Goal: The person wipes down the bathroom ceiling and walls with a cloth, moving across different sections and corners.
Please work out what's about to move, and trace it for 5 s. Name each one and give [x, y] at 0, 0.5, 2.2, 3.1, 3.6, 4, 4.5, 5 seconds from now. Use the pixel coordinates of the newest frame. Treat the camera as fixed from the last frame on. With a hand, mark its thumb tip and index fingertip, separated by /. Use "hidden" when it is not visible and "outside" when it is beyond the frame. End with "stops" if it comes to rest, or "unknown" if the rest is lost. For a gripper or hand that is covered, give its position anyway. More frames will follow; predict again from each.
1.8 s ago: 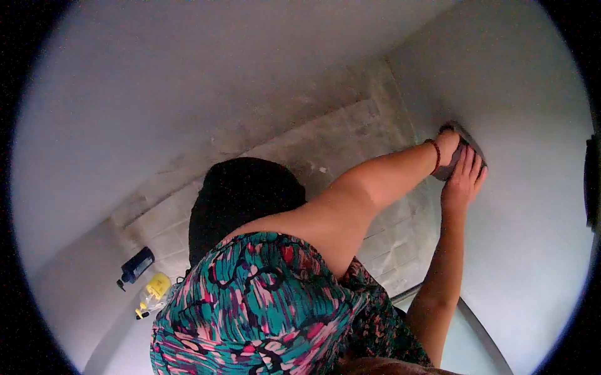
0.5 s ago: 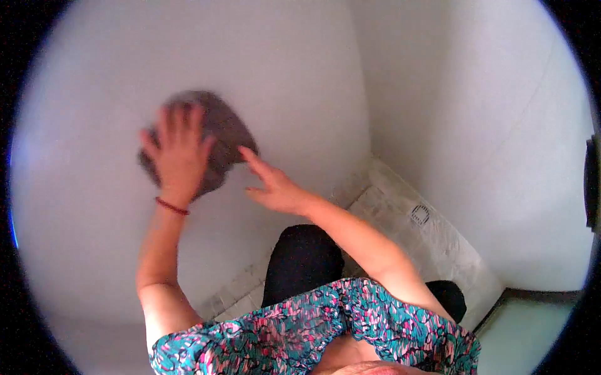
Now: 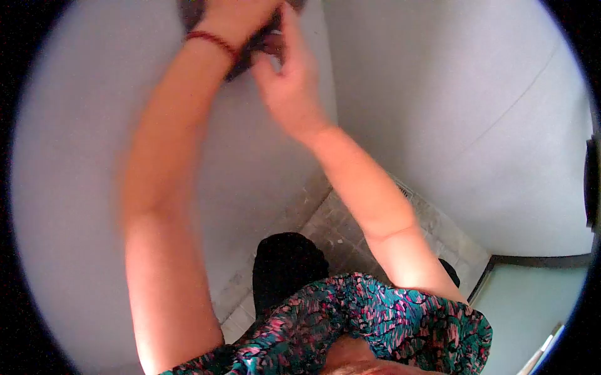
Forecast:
gray cleaning cloth: [242, 26] [303, 69] [260, 201] [285, 164] [273, 50] [296, 158] outside [361, 38]
left hand: outside [304, 80]/[321, 60] [279, 201]/[282, 188] [279, 166]/[301, 154] [295, 30]/[303, 3] [285, 177]/[284, 165] [281, 12]/outside [350, 43]/[341, 16]
right hand: [261, 57]/[287, 10] [292, 117]/[289, 104] [299, 168]/[275, 175] [301, 156]/[290, 155] [330, 28]/[327, 2] [326, 159]/[312, 148] [311, 41]/[304, 8] [386, 63]/[380, 39]

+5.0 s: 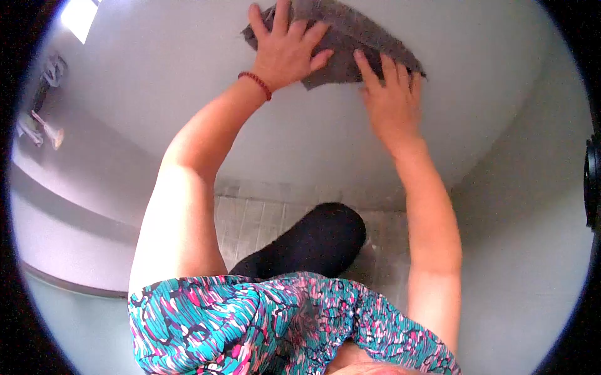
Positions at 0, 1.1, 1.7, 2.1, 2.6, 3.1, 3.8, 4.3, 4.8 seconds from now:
gray cleaning cloth: [333, 44] outside [417, 89] outside [248, 8] [269, 2] [271, 5] [262, 10] [272, 10]
left hand: [325, 45]/[319, 19] [285, 9]/outside [397, 108]/[411, 83] [263, 14]/outside [252, 23]/outside [273, 23]/outside [278, 25]/outside [271, 29]/outside [279, 35]/[274, 5]
right hand: [367, 82]/[360, 52] outside [411, 95]/[425, 68] outside outside outside outside outside outside

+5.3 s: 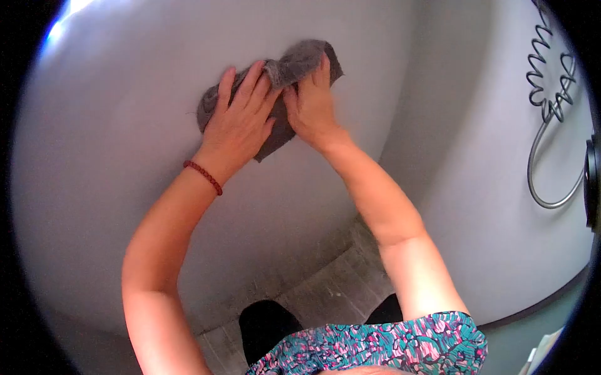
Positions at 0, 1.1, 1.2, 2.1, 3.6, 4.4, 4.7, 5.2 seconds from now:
gray cleaning cloth: [270, 96] [103, 62] [88, 136] hidden [142, 298] [247, 268] [226, 259] [224, 288]
left hand: [271, 113]/[278, 81] [119, 95]/[95, 48] [118, 172]/[82, 136] unknown
right hand: [289, 84]/[301, 57] [114, 49]/[112, 14] [91, 135]/[79, 99] unknown

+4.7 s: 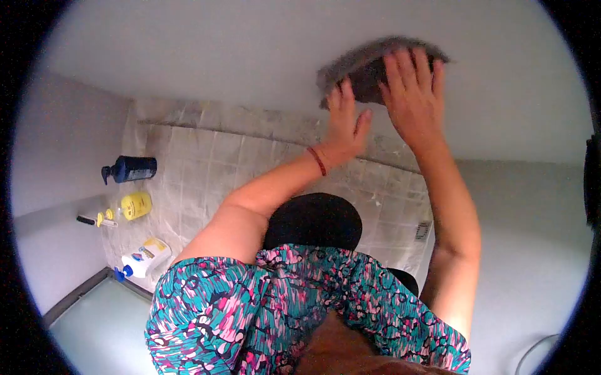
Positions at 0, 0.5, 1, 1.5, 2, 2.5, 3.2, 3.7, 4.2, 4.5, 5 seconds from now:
gray cleaning cloth: [377, 68] [323, 94] [362, 115] [326, 95] [428, 62] [336, 56] [304, 106] [264, 129] [279, 122] [245, 122] [81, 49]
left hand: [367, 108]/[345, 80] [319, 101]/[311, 88] [361, 123]/[375, 115] [321, 104]/[346, 103] [442, 99]/[464, 104] [347, 69]/[374, 67] [294, 108]/[320, 101] [262, 154]/[253, 130] [281, 134]/[279, 124] [241, 127]/[236, 116] [112, 56]/[66, 69]
right hand: [389, 81]/[385, 52] [334, 111]/[341, 97] [368, 130]/[374, 125] [330, 103]/[332, 99] [459, 95]/[455, 87] [365, 66]/[360, 52] [326, 104]/[321, 99] [290, 121]/[285, 120] [271, 123]/[266, 117] [247, 128]/[244, 116] [93, 62]/[90, 32]

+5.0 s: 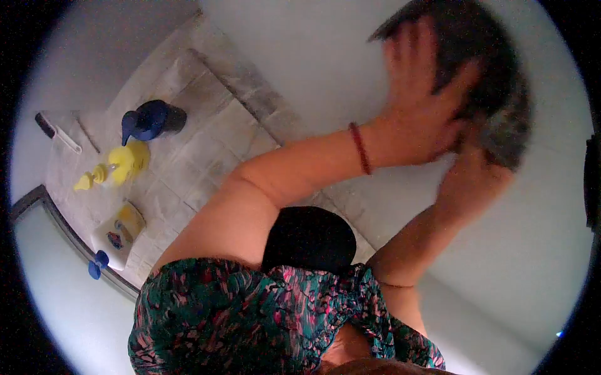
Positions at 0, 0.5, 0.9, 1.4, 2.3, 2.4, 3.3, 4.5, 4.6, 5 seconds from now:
gray cleaning cloth: [465, 75] [304, 81] outside [499, 117] [382, 42] outside [310, 60] [334, 63] [341, 40] [357, 117]
left hand: [453, 113]/[455, 53] [331, 100]/[326, 84] [392, 5]/outside [496, 150]/[507, 137] [381, 38]/[369, 27] outside [329, 86]/[327, 81] [351, 86]/[353, 91] [354, 63]/[356, 69] [362, 113]/[358, 122]
right hand: [462, 115]/[477, 99] [321, 75]/[324, 96] outside/[390, 1] [501, 166]/[502, 151] [394, 71]/[416, 67] [460, 4]/[480, 9] [305, 67]/[316, 62] [353, 93]/[353, 87] [368, 73]/[366, 66] [382, 148]/[378, 130]

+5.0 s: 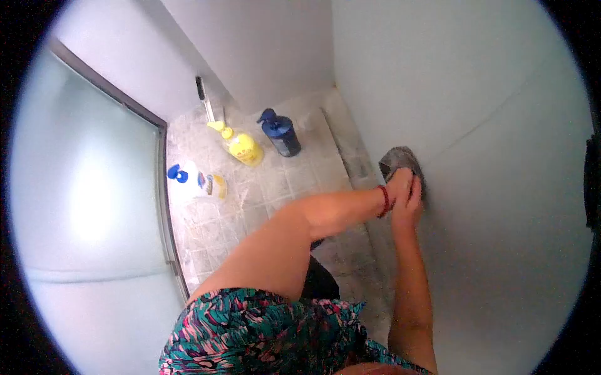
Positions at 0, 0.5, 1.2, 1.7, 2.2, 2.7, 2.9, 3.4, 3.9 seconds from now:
gray cleaning cloth: [402, 167] [448, 73] hidden hidden hidden hidden outside hidden outside
left hand: [415, 175]/[412, 183] [473, 140]/[456, 137] [523, 50]/[516, 38] unknown
right hand: [405, 176]/[412, 171] [481, 114]/[470, 103] unknown

